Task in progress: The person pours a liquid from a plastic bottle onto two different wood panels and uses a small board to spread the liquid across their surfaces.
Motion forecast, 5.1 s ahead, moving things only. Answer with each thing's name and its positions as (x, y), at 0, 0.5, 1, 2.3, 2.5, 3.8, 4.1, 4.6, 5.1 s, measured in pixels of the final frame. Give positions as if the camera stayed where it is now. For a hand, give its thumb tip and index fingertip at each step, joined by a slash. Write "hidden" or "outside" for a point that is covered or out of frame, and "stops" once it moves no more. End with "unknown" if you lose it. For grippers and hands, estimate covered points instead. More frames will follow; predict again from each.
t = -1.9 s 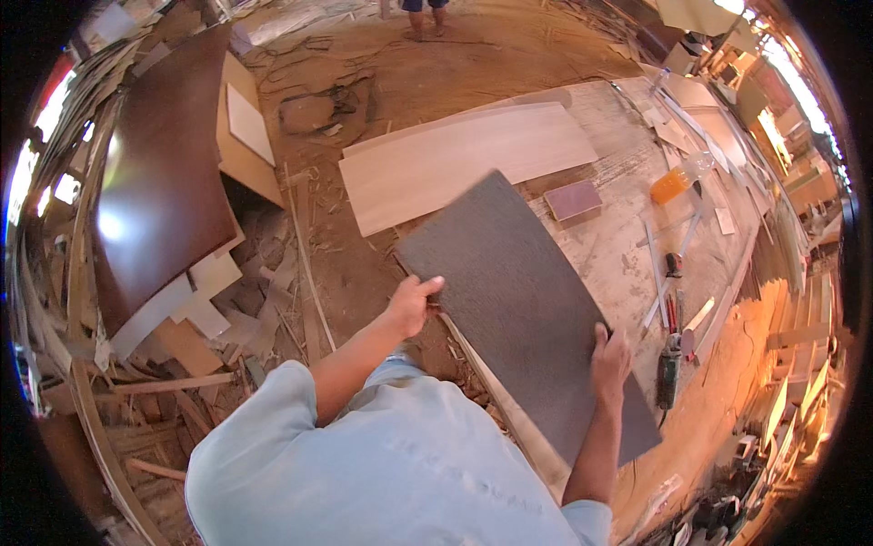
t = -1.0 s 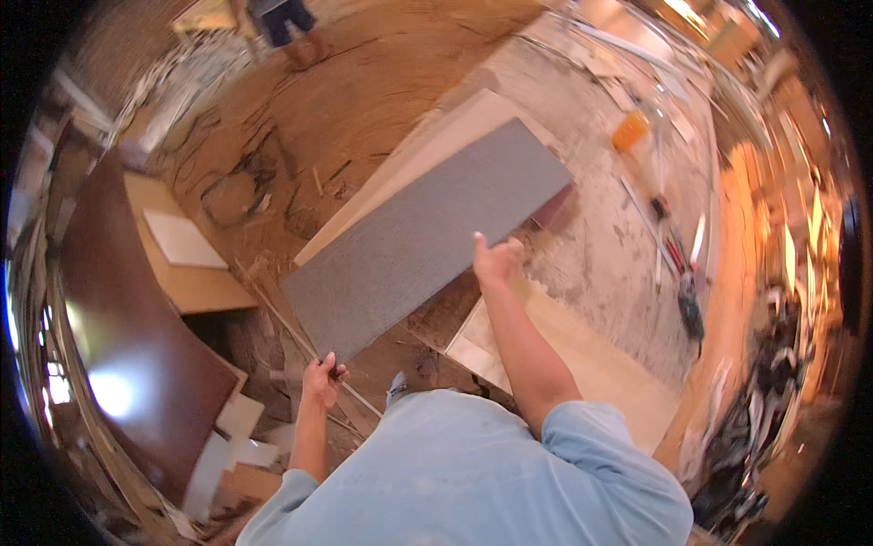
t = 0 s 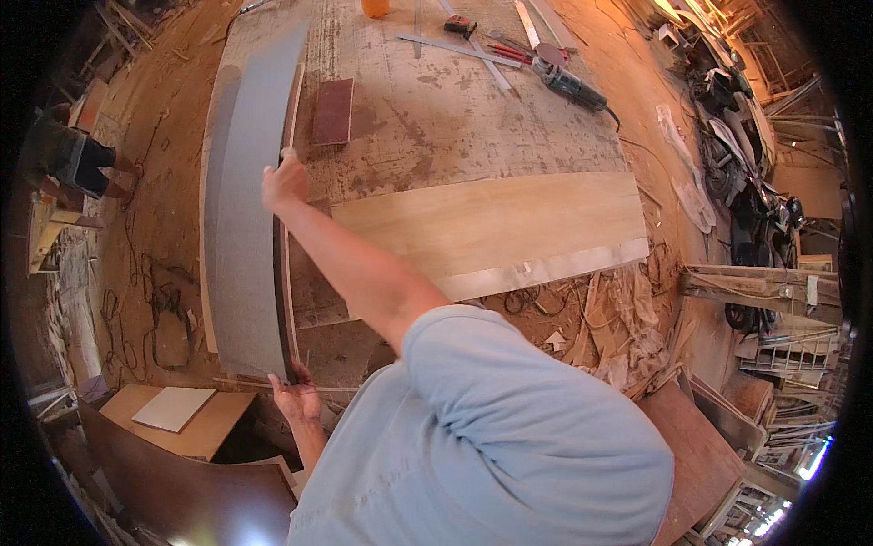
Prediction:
gray laminate sheet: (252, 198) (489, 215) (560, 239) (511, 224) (521, 221) (589, 233) stops
plastic bottle of orange glue: (375, 7) (375, 7) (375, 7) (375, 7) outside (607, 128) (633, 230) (623, 273) (644, 229)
small square spreader board: hidden hidden hidden outside outside outside (767, 188) (759, 222) (725, 277)
left hand: (265, 375)/(282, 360) (218, 439)/(217, 417) (444, 335)/(453, 292) (424, 21)/(383, 9) outside (639, 76)/(592, 52) (660, 237)/(634, 175) (660, 365)/(632, 190) (667, 282)/(650, 192)
right hand: (269, 169)/(285, 159) (529, 244)/(537, 239) (621, 243)/(641, 225) (546, 221)/(559, 194) (542, 237)/(558, 207) (592, 171)/(596, 155) (720, 198)/(744, 149) (754, 229)/(745, 205) (707, 283)/(713, 268)

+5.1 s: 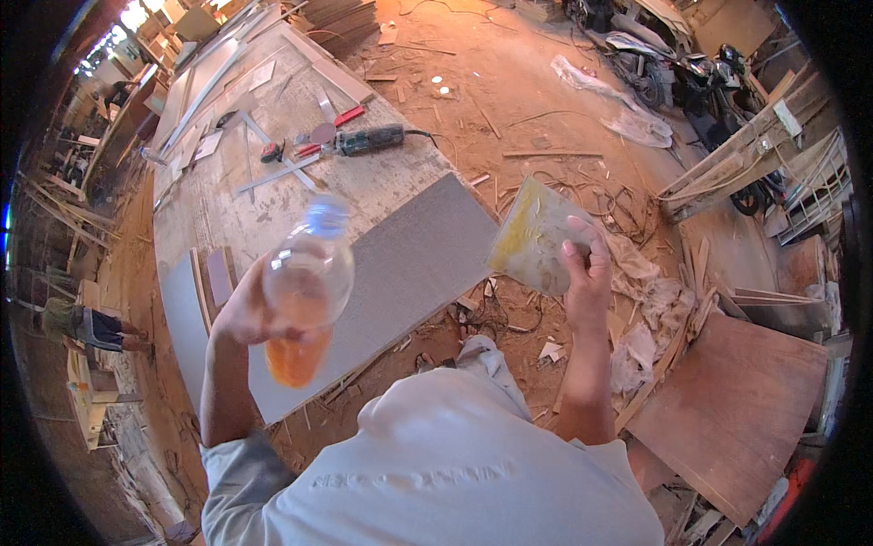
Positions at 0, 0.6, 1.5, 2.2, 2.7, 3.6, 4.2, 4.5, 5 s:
gray laminate sheet: (375, 287) (375, 287) (375, 287) (375, 287) (375, 287) (348, 307) (356, 300) stops
plastic bottle of orange glue: (306, 293) (344, 229) (326, 249) (271, 354) (227, 230) (258, 228) stops
small square spreader board: (543, 239) (606, 205) (557, 207) (317, 284) (424, 233) (430, 217) (425, 192) (448, 202) (438, 213)
left hand: (305, 342)/(315, 248) (369, 254)/(371, 208) (350, 262)/(349, 226) (298, 369)/(278, 321) (245, 217)/(217, 214) (444, 322)/(432, 298) stops
right hand: (564, 248)/(571, 222) (617, 235)/(589, 249) (578, 223)/(574, 210) (344, 268)/(346, 254) (451, 231)/(449, 211) (447, 218)/(448, 205) (450, 192)/(451, 183) (467, 191)/(464, 176) (456, 206)/(453, 203)

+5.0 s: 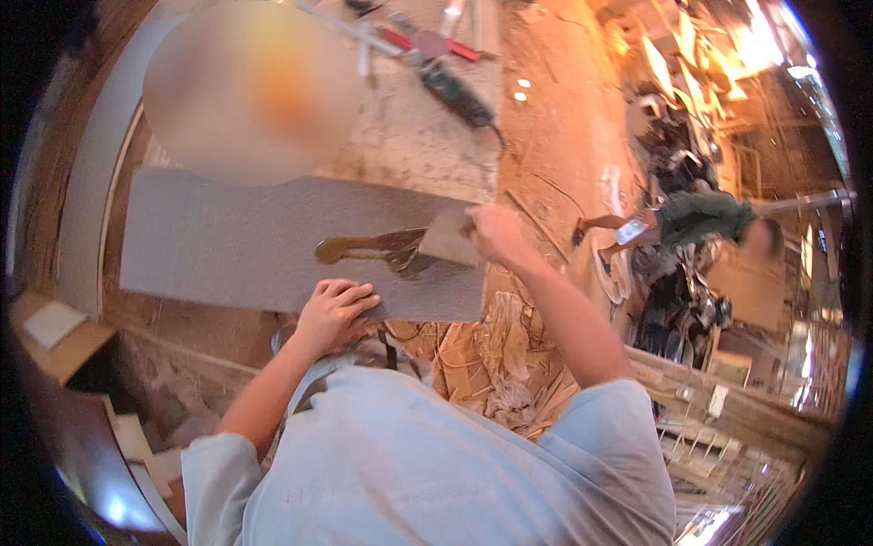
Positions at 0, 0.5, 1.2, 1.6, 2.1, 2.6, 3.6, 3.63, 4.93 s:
gray laminate sheet: (303, 243) (307, 249) (296, 243) (298, 241) (293, 229) (291, 231) (295, 222) (294, 225) (278, 222)
small square spreader board: (453, 236) (433, 221) (393, 271) (498, 223) (440, 231) (447, 163) (379, 157) (369, 151) (290, 222)
left hand: (365, 322)/(374, 302) (349, 317)/(365, 297) (356, 323)/(364, 297) (361, 320)/(373, 298) (362, 322)/(373, 299) (363, 319)/(373, 298) (365, 317)/(374, 296) (361, 319)/(370, 297) (295, 304)/(302, 281)
right hand: (465, 232)/(463, 225) (452, 235)/(455, 218) (407, 276)/(416, 266) (513, 218)/(520, 216) (458, 239)/(458, 225) (476, 169)/(462, 162) (404, 153)/(403, 143) (398, 154)/(396, 143) (308, 196)/(301, 194)

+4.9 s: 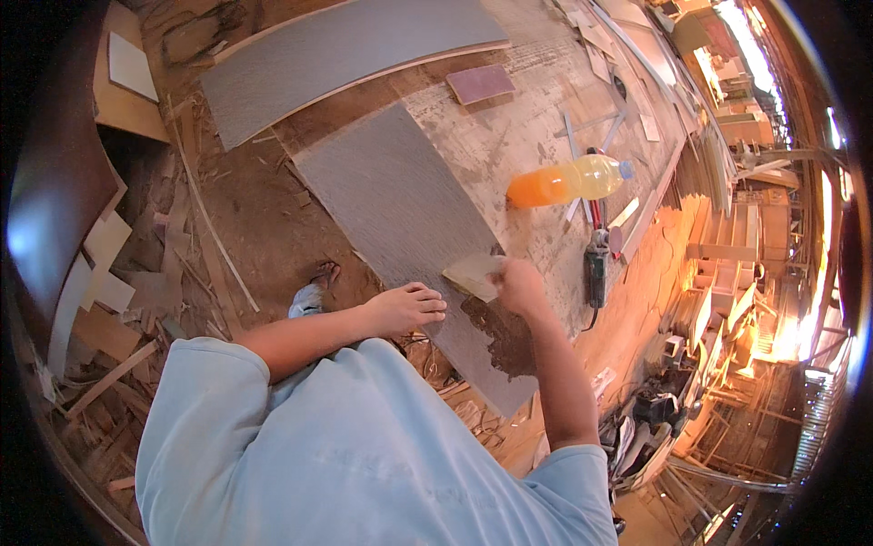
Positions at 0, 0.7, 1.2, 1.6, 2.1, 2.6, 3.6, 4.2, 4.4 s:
small square spreader board: (475, 276) (475, 222) (469, 167) (469, 156) (455, 127) (427, 125) (400, 164) (375, 129) (358, 134)
left hand: (419, 323)/(443, 315) (387, 292)/(403, 279) (385, 284)/(404, 276) (393, 285)/(405, 280) (398, 286)/(412, 281) (396, 288)/(412, 283) (395, 296)/(416, 279) (398, 287)/(414, 279) (401, 286)/(415, 278)
right hand: (504, 276)/(499, 269) (494, 231)/(494, 222) (493, 182)/(489, 180) (485, 167)/(488, 161) (468, 134)/(477, 129) (443, 118)/(449, 108) (420, 165)/(412, 157) (391, 97)/(383, 102) (382, 107)/(371, 114)

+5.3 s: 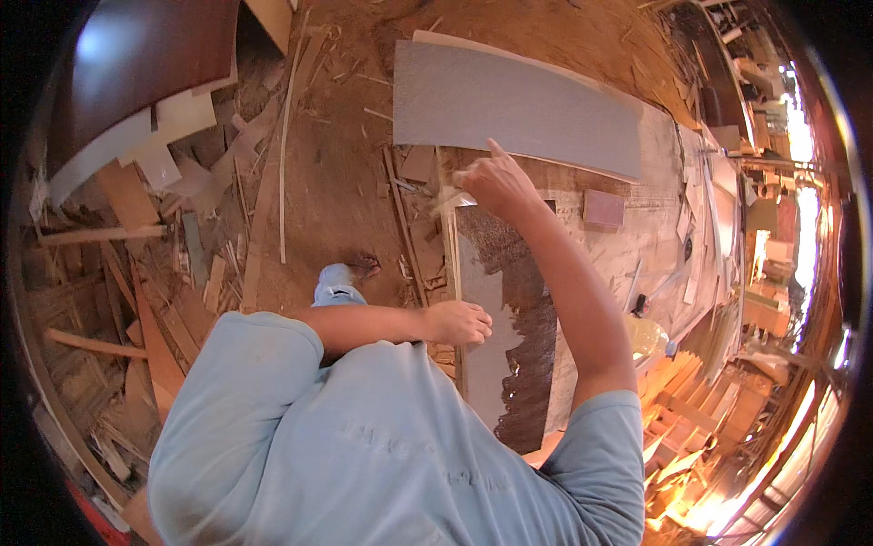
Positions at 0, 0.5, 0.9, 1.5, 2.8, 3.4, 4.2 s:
small square spreader board: (453, 201) (564, 310) (511, 322) (519, 259) (536, 301) (533, 347) (517, 310)
left hand: (469, 340)/(481, 340) (512, 336)/(513, 331) (495, 318)/(492, 325) (497, 209)/(494, 194) (493, 212)/(486, 200) (490, 206)/(485, 194) (490, 201)/(492, 193)
right hand: (475, 188)/(472, 189) (568, 327)/(565, 308) (497, 350)/(539, 341) (509, 278)/(518, 265) (519, 316)/(526, 303) (525, 364)/(538, 359) (504, 326)/(512, 320)

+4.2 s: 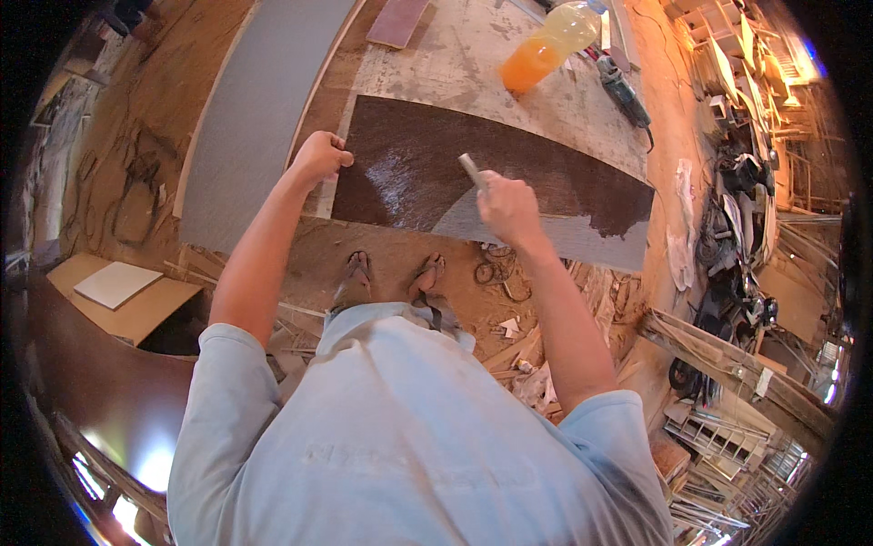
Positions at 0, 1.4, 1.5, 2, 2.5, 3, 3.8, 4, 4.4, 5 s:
gray laminate sheet: (491, 177) (490, 176) (496, 174) (488, 176) (488, 172) (489, 179) (490, 177) (495, 174) (524, 190) (529, 196)
small square spreader board: (473, 173) (543, 199) (561, 190) (507, 233) (561, 217) (546, 273) (512, 229) (514, 263) (603, 217) (570, 244)
left hand: (349, 161)/(343, 155) (345, 160)/(337, 151) (345, 159)/(337, 150) (334, 156)/(328, 144) (335, 154)/(328, 140) (333, 155)/(326, 141) (345, 170)/(323, 155) (346, 167)/(324, 152) (431, 211)/(406, 214) (506, 233)/(482, 237)
right hand: (483, 197)/(483, 182) (562, 230)/(550, 207) (575, 217)/(559, 197) (538, 248)/(519, 232) (593, 226)/(573, 205) (578, 277)/(560, 264) (540, 239)/(521, 226) (542, 266)/(522, 257) (616, 229)/(602, 208) (595, 254)/(578, 243)

